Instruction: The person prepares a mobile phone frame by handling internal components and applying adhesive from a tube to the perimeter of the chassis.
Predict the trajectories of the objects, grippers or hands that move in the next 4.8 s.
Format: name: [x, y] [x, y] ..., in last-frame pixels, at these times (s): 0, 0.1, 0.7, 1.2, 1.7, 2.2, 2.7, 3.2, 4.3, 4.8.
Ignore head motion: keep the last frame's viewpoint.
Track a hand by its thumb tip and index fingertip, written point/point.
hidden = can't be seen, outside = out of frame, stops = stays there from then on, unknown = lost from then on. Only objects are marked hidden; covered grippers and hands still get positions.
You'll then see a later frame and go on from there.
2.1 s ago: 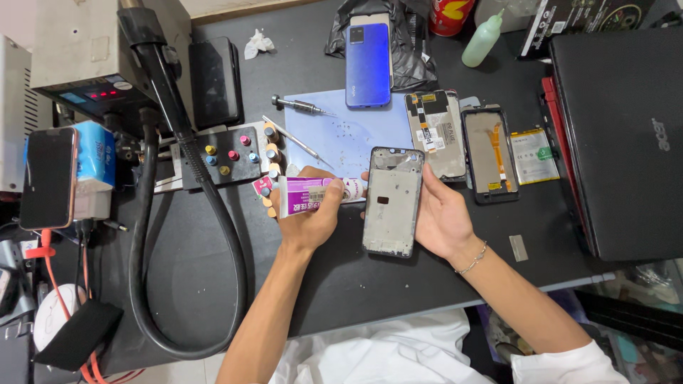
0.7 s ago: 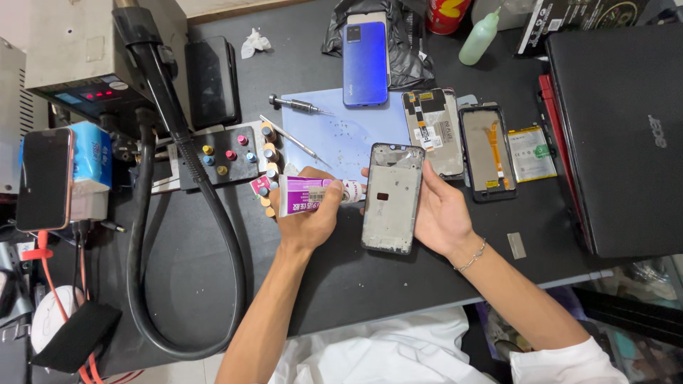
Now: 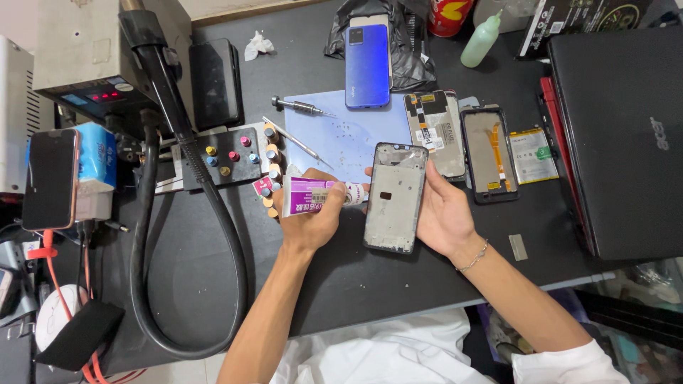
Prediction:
right hand: [430, 157]/[381, 155] [430, 157]/[381, 155] [431, 155]/[382, 153] [431, 154]/[383, 152] [433, 153]/[383, 151] [434, 151]/[384, 150] [436, 151]/[387, 147] stops

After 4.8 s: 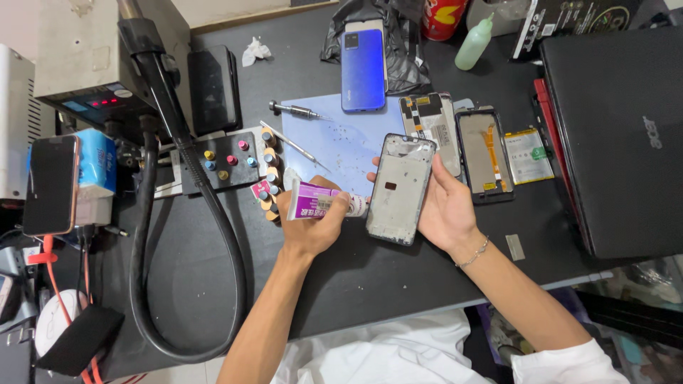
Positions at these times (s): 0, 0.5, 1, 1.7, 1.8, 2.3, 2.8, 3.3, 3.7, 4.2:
right hand: [437, 151]/[388, 145] [438, 149]/[389, 144] [442, 149]/[392, 143] [447, 146]/[396, 140] [447, 146]/[397, 139] [448, 146]/[398, 138] [450, 146]/[400, 137] stops

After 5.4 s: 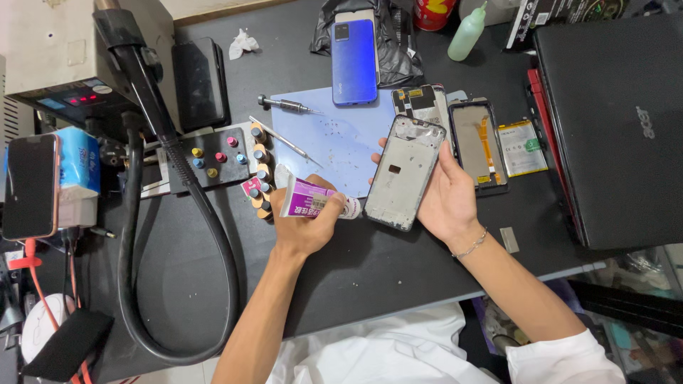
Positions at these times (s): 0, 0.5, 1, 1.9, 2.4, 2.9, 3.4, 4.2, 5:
purple and white glue tube: [316, 202] [316, 199] [316, 198] [305, 189] [300, 186] [314, 192] stops
gray phone chassis with black rim: [404, 173] [405, 173] [404, 172] [403, 173] [419, 162] [420, 159] stops
left hand: [339, 194]/[335, 198] [337, 191]/[336, 196] [337, 188]/[335, 192] [325, 175]/[325, 174] [319, 177]/[325, 182] [334, 184]/[337, 188] stops
right hand: [448, 137]/[398, 128] [446, 138]/[396, 129] [446, 137]/[395, 129] [447, 137]/[397, 128] [472, 131]/[419, 113] [476, 132]/[422, 111] stops

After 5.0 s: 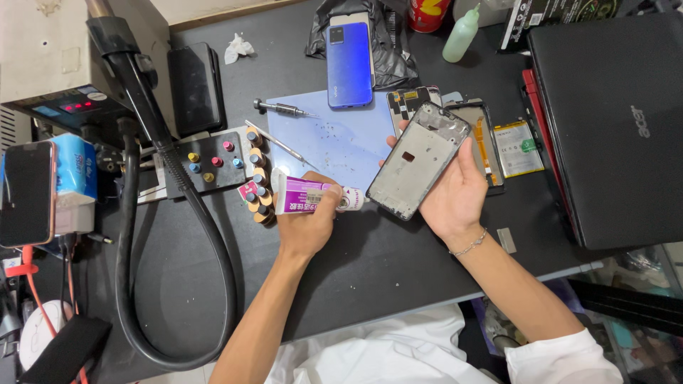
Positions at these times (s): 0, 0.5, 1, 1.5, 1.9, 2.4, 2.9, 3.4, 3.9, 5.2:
purple and white glue tube: [315, 196] [312, 195] [311, 195] [312, 195] [312, 195] [297, 187] [306, 182] [307, 183] [279, 175] [292, 183]
gray phone chassis with black rim: [419, 161] [420, 161] [420, 160] [419, 161] [419, 161] [419, 162] [421, 159] [417, 156] [394, 152] [403, 144]
left hand: [335, 187]/[338, 191] [332, 184]/[334, 190] [331, 184]/[332, 189] [333, 184]/[334, 189] [332, 184]/[334, 188] [314, 175]/[318, 178] [296, 169]/[324, 172] [290, 171]/[317, 172] [259, 166]/[286, 160] [304, 168]/[313, 173]
right hand: [474, 134]/[417, 114] [476, 134]/[421, 114] [475, 134]/[420, 113] [475, 134]/[420, 113] [475, 134]/[420, 113] [474, 133]/[418, 114] [475, 135]/[426, 112] [474, 134]/[424, 111] [405, 170]/[408, 132] [412, 165]/[416, 131]

